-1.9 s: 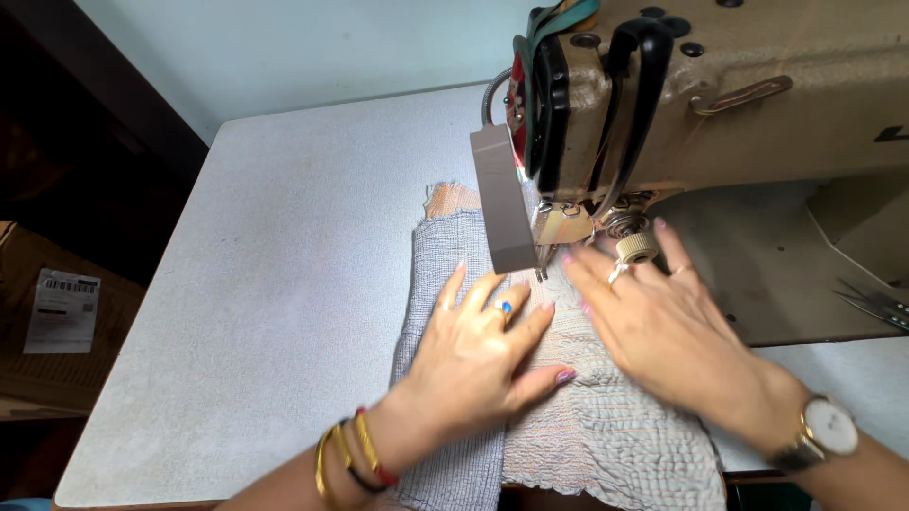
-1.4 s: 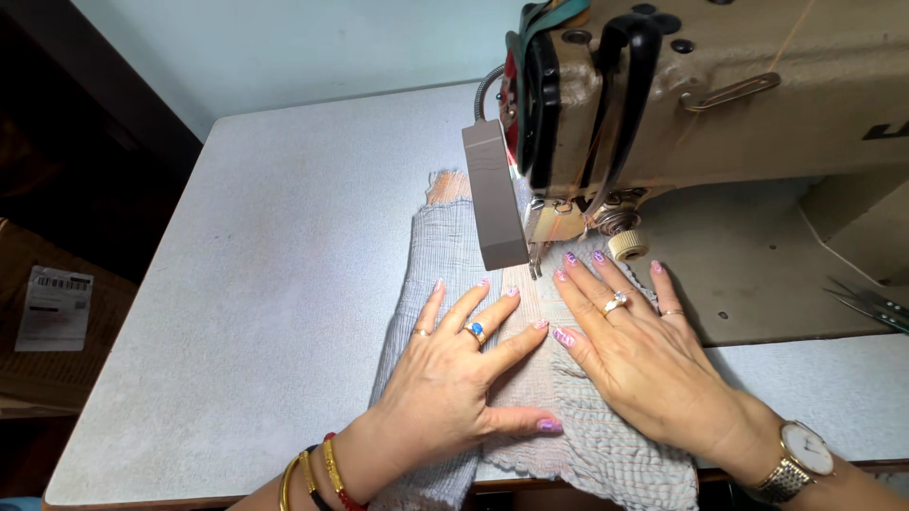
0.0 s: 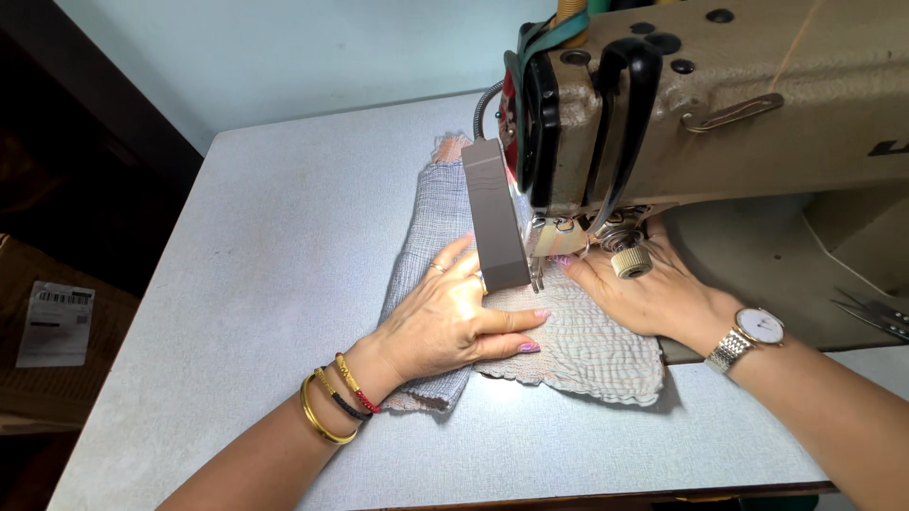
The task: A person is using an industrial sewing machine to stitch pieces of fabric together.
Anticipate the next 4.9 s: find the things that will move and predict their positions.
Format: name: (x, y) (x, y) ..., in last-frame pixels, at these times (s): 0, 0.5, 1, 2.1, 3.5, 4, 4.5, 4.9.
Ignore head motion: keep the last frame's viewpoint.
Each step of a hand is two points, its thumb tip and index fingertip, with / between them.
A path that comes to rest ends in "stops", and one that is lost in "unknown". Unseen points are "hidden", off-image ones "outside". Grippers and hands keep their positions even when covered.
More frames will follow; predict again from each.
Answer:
blue, peach and grey patchwork fabric: (525, 284) (525, 265) (520, 240) (476, 213) (554, 436) (573, 436) (585, 434) (589, 414)
left hand: (528, 346)/(544, 313) (521, 333)/(532, 319) (513, 304)/(509, 292) (482, 227)/(475, 208) (521, 406)/(520, 346) (551, 436)/(524, 352) (568, 427)/(543, 335) (561, 398)/(518, 292)
right hand: (572, 266)/(575, 270) (582, 245)/(588, 239) (613, 237)/(617, 230) (613, 211)/(623, 206) (571, 366)/(555, 312) (591, 380)/(579, 319) (611, 372)/(597, 313) (605, 347)/(590, 292)

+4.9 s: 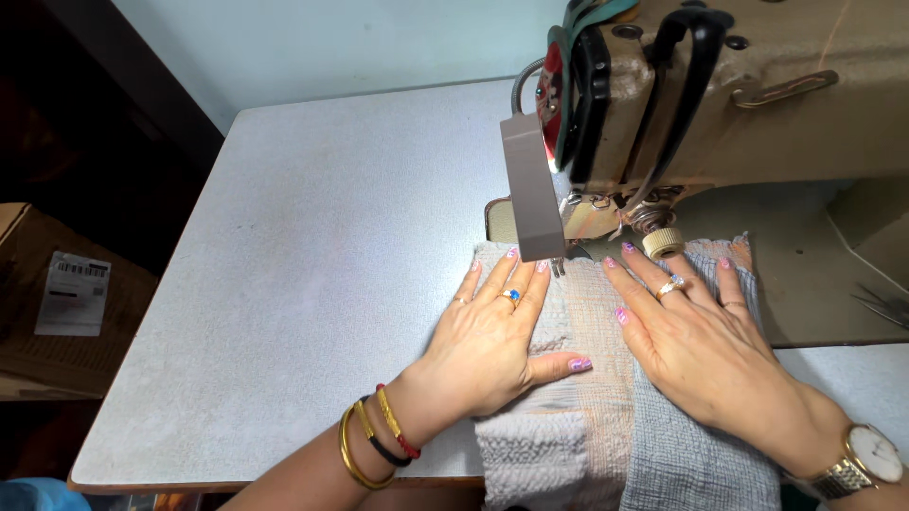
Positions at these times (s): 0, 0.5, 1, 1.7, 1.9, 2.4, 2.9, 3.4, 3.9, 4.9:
blue, peach and grey patchwork fabric: (608, 383) (603, 354) (604, 325) (596, 323) (595, 312) (585, 278) (587, 260) (581, 256) (579, 249) (554, 254)
left hand: (583, 365)/(543, 265) (574, 318)/(552, 216) (573, 288)/(561, 200) (603, 369)/(543, 289) (598, 352)/(542, 271) (588, 313)/(543, 227) (577, 320)/(551, 240) (579, 330)/(540, 302) (581, 319)/(537, 293) (560, 185)/(545, 168)
right hand: (625, 321)/(612, 270) (614, 281)/(600, 233) (610, 247)/(632, 259) (606, 313)/(588, 258) (601, 294)/(584, 246) (593, 260)/(589, 251) (602, 252)/(599, 250) (607, 249)/(605, 245) (603, 225)/(605, 229) (657, 254)/(661, 264)

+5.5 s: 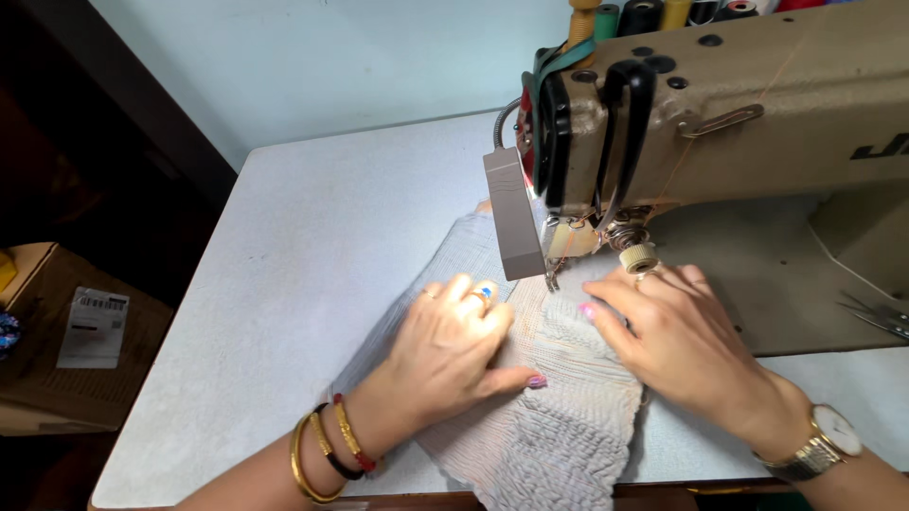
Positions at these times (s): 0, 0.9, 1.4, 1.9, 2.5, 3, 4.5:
blue, peach and grey patchwork fabric: (511, 362) (539, 353) (540, 331) (535, 317) (534, 302) (531, 285) (517, 233)
left hand: (539, 382)/(475, 340) (568, 373)/(569, 317) (576, 341)/(570, 284) (579, 398)/(572, 329) (576, 382)/(539, 295) (569, 348)/(545, 271) (539, 281)/(526, 233)
right hand: (595, 311)/(587, 289) (603, 310)/(582, 267) (596, 271)/(587, 266) (592, 344)/(578, 286) (587, 315)/(576, 262) (586, 283)/(574, 253) (629, 292)/(627, 269)

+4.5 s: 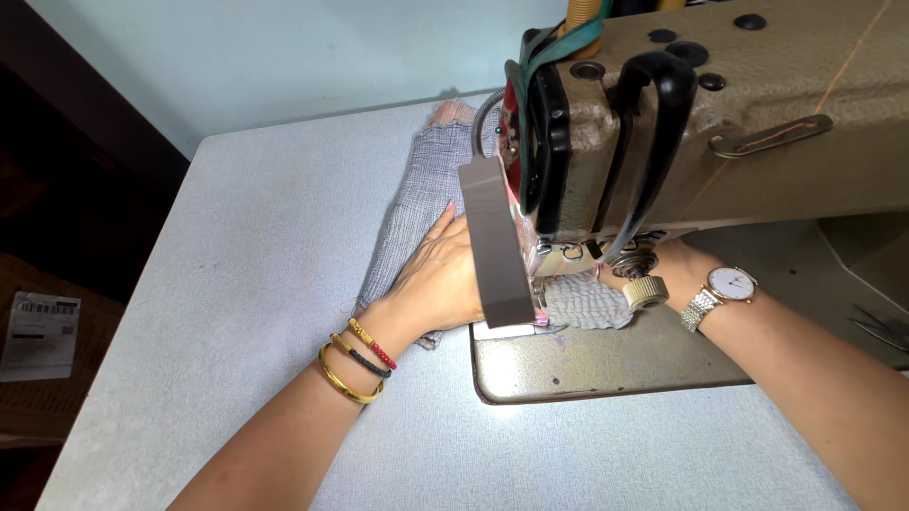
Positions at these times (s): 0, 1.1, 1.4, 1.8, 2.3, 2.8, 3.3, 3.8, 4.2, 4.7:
blue, peach and grey patchwork fabric: (504, 241) (425, 386) (537, 460) (553, 485) (598, 473) (600, 455) (607, 433) (600, 396) (598, 382) (590, 379)
left hand: (530, 306)/(516, 247) (503, 439)/(419, 400) (557, 505)/(474, 474) (567, 488)/(546, 366) (601, 466)/(533, 349) (598, 438)/(529, 328) (604, 416)/(534, 272) (589, 376)/(569, 249) (588, 387)/(566, 269) (602, 452)/(530, 364)
right hand: (626, 303)/(624, 276) (576, 312)/(608, 257) (587, 413)/(631, 295) (618, 417)/(650, 324) (617, 439)/(602, 367) (621, 401)/(601, 339) (606, 354)/(586, 294) (601, 315)/(590, 280) (591, 315)/(611, 308) (615, 378)/(590, 313)

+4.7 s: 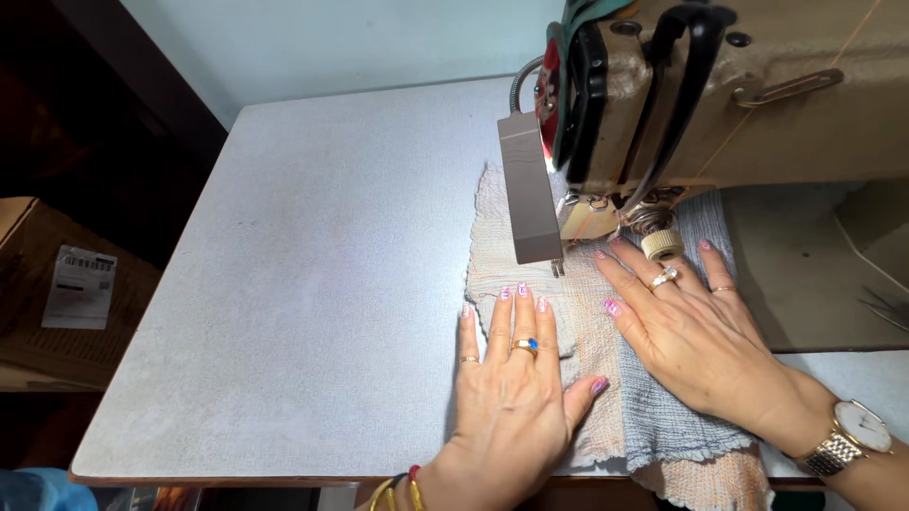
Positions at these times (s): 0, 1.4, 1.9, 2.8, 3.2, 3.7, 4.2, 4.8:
blue, peach and grey patchwork fabric: (596, 315) (586, 260) (577, 252) (574, 225) (574, 222) (534, 232) (467, 348) (533, 372)
left hand: (602, 380)/(542, 300) (576, 325)/(546, 268) (568, 336)/(539, 269) (545, 284)/(531, 258) (520, 207)/(513, 211) (542, 202)/(509, 194) (496, 333)/(427, 310) (582, 416)/(588, 340)
right hand: (619, 316)/(600, 259) (602, 267)/(610, 250) (607, 262)/(606, 250) (611, 235)/(611, 217) (623, 220)/(630, 219) (668, 212)/(664, 230) (603, 282)/(599, 276) (622, 295)/(589, 253)

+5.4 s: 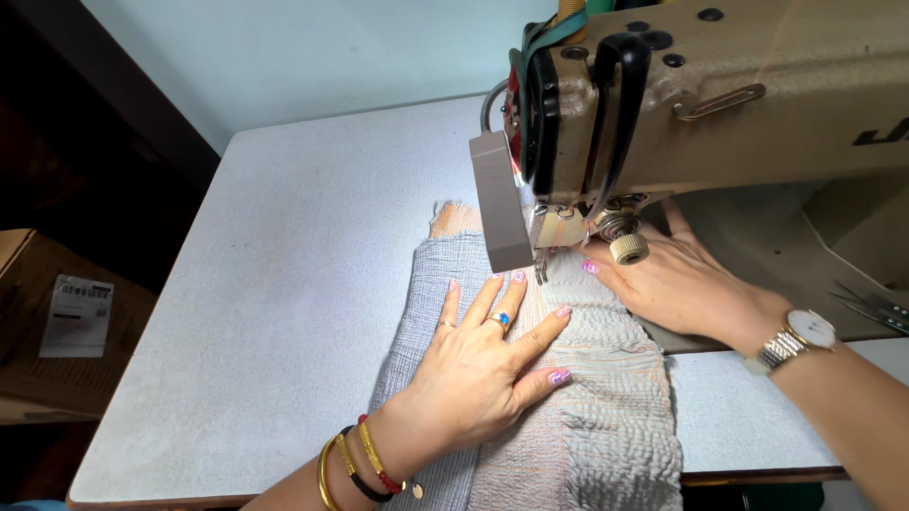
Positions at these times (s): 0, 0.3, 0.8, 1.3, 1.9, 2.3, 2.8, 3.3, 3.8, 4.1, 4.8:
blue, peach and grey patchwork fabric: (528, 362) (529, 346) (523, 324) (522, 319) (518, 296) (517, 282) (513, 260) (514, 237) (512, 237) (511, 226) (507, 203)
left hand: (565, 379)/(567, 312) (562, 355)/(567, 297) (559, 359)/(571, 283) (563, 404)/(532, 298) (556, 371)/(525, 273) (555, 348)/(531, 267) (552, 314)/(541, 241) (552, 287)/(522, 219) (525, 308)/(531, 247) (522, 297)/(529, 234) (519, 256)/(515, 215)
right hand: (591, 265)/(557, 242) (586, 238)/(569, 209) (595, 245)/(581, 200) (577, 346)/(571, 279) (571, 314)/(567, 249) (570, 291)/(561, 239) (569, 265)/(568, 251) (557, 221)/(550, 214) (582, 292)/(564, 242) (584, 278)/(569, 241) (570, 245)/(601, 278)

